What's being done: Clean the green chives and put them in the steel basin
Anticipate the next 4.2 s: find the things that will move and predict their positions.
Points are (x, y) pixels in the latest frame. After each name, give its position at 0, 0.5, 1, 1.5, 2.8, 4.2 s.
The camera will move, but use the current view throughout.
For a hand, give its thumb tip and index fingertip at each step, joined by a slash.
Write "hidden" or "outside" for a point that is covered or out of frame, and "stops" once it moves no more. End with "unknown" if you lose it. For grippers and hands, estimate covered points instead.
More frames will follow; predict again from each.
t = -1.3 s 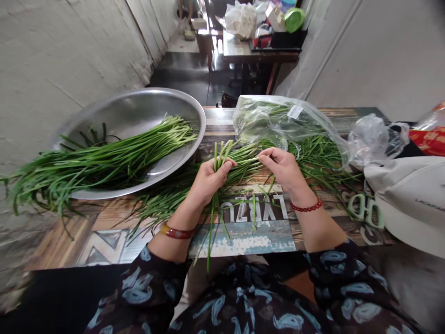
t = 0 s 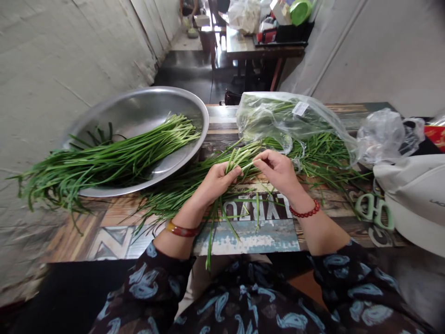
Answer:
left hand: (244, 168)/(241, 178) (245, 169)/(241, 180) (246, 171)/(241, 182) (236, 161)/(233, 166) (248, 174)/(243, 177) (247, 173)/(233, 182)
right hand: (253, 161)/(255, 165) (260, 156)/(260, 169) (252, 164)/(253, 167) (262, 156)/(256, 156) (255, 160)/(256, 164) (271, 145)/(268, 155)

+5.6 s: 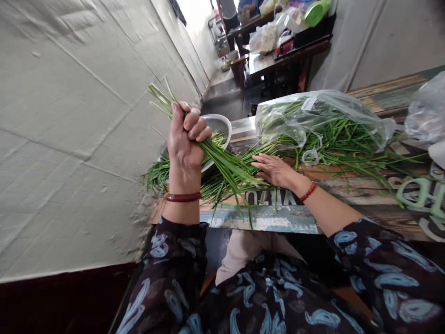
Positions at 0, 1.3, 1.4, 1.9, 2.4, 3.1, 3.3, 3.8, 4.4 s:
bunch of green chives: (207, 147) (176, 130) (181, 126) (159, 97) (206, 138) (205, 158) (203, 161) (200, 167) (200, 172)
left hand: (173, 96)/(188, 112) (196, 120)/(194, 124) (194, 111)/(194, 118) outside/(117, 25) (173, 67)/(181, 96) (159, 109)/(179, 132) (178, 114)/(186, 136) (175, 123)/(186, 142) (183, 123)/(193, 145)
right hand: (257, 174)/(250, 167) (268, 146)/(263, 149) (268, 146)/(263, 149) (270, 144)/(265, 145) (250, 173)/(243, 169) (278, 180)/(271, 178) (257, 201)/(253, 197) (243, 208)/(242, 201) (265, 194)/(255, 198)

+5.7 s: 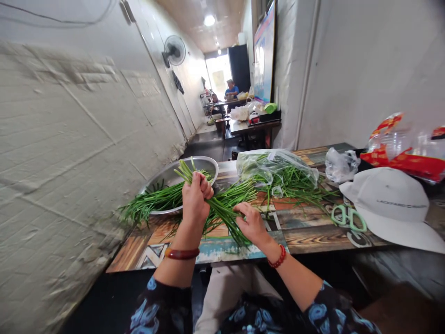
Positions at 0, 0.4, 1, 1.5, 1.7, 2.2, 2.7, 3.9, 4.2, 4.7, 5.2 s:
bunch of green chives: (215, 202) (210, 207) (207, 209) (173, 210) (167, 210) (155, 207) (140, 167) hidden hidden hidden hidden
left hand: (199, 169)/(203, 179) (196, 173)/(201, 183) (185, 176)/(193, 188) (132, 185)/(140, 192) (123, 187)/(132, 193) (108, 179)/(121, 188) (158, 154)/(154, 161) (209, 170)/(211, 165) (230, 191)/(233, 186) (245, 205)/(241, 187) (237, 195)/(238, 186)
right hand: (240, 217)/(231, 214) (248, 207)/(241, 198) (219, 222)/(216, 220) (239, 219)/(239, 226) (243, 219)/(244, 226) (253, 204)/(252, 209) (249, 208)/(250, 214) (248, 206)/(248, 209) (249, 189)/(249, 191) (260, 178)/(259, 180) (257, 181)/(255, 181)

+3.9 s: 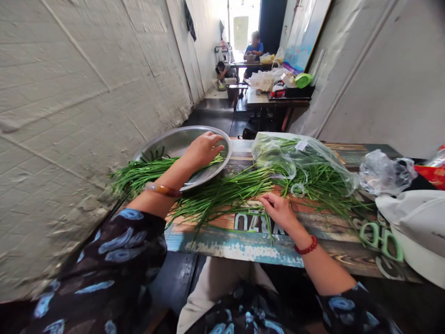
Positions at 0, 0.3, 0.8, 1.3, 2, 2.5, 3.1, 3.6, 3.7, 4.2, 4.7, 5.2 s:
small bunch of green chives: hidden hidden hidden hidden hidden hidden (266, 172) (269, 172) (267, 177) (257, 193) (252, 189) (238, 193)
left hand: (222, 147)/(223, 141) (245, 180)/(249, 175) (255, 196)/(254, 175) (250, 184)/(251, 174) (239, 181)/(245, 178) (252, 197)/(252, 184) (240, 186)/(252, 172) (249, 181)/(251, 174) (248, 183)/(253, 183) (249, 177)/(249, 184) (259, 189)/(255, 197) (252, 186)/(249, 193)
right hand: (261, 200)/(259, 202) (269, 182)/(267, 184) (283, 170)/(279, 171) (278, 172)/(274, 172) (284, 169)/(280, 166) (267, 179)/(262, 175) (282, 169)/(281, 170) (304, 161)/(304, 160) (305, 160)/(303, 161) (273, 173)/(274, 174) (266, 178)/(269, 176) (293, 169)/(294, 163)

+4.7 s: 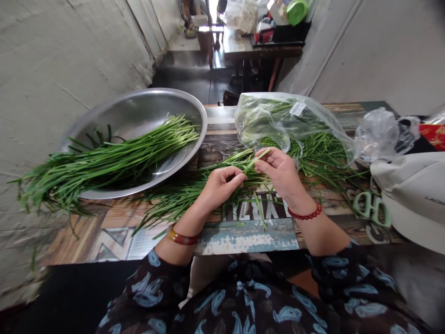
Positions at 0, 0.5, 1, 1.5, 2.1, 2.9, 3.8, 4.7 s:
small bunch of green chives: (236, 177) (219, 183) (227, 182) (224, 183) (216, 183) (218, 189) (208, 183) (209, 181)
left hand: (246, 176)/(242, 186) (236, 172)/(233, 181) (240, 177)/(233, 187) (242, 172)/(236, 186) (236, 171)/(237, 177) (244, 175)/(240, 182) (228, 162)/(231, 164) (228, 162)/(230, 166)
right hand: (253, 161)/(257, 157) (287, 145)/(288, 136) (254, 162)/(251, 163) (241, 171)/(243, 176) (268, 160)/(271, 167) (243, 171)/(244, 173) (264, 170)/(263, 169) (256, 161)/(255, 162)

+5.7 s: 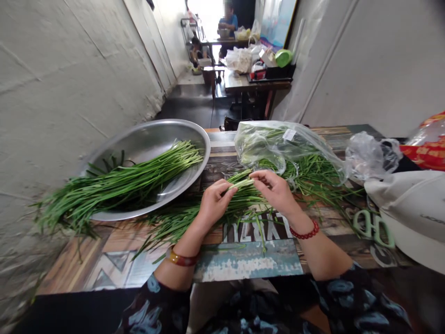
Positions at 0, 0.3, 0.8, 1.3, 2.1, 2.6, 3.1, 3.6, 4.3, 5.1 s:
small bunch of green chives: (219, 197) (221, 198) (216, 200) (207, 192) (222, 202) (224, 204) (211, 194) (216, 198) (223, 199) (223, 199)
left hand: (236, 187)/(236, 194) (238, 189)/(238, 194) (234, 185)/(233, 195) (221, 177)/(224, 187) (243, 195)/(231, 205) (245, 198)/(231, 206) (230, 182)/(232, 187) (228, 186)/(230, 178) (242, 192)/(234, 204) (242, 192)/(238, 196)
right hand: (253, 182)/(249, 178) (249, 186)/(248, 187) (265, 182)/(265, 185) (269, 178)/(269, 178) (249, 191)/(245, 192) (259, 183)/(255, 187) (261, 192)/(261, 195) (259, 184)/(257, 184) (265, 172)/(263, 177) (258, 176)/(258, 180)

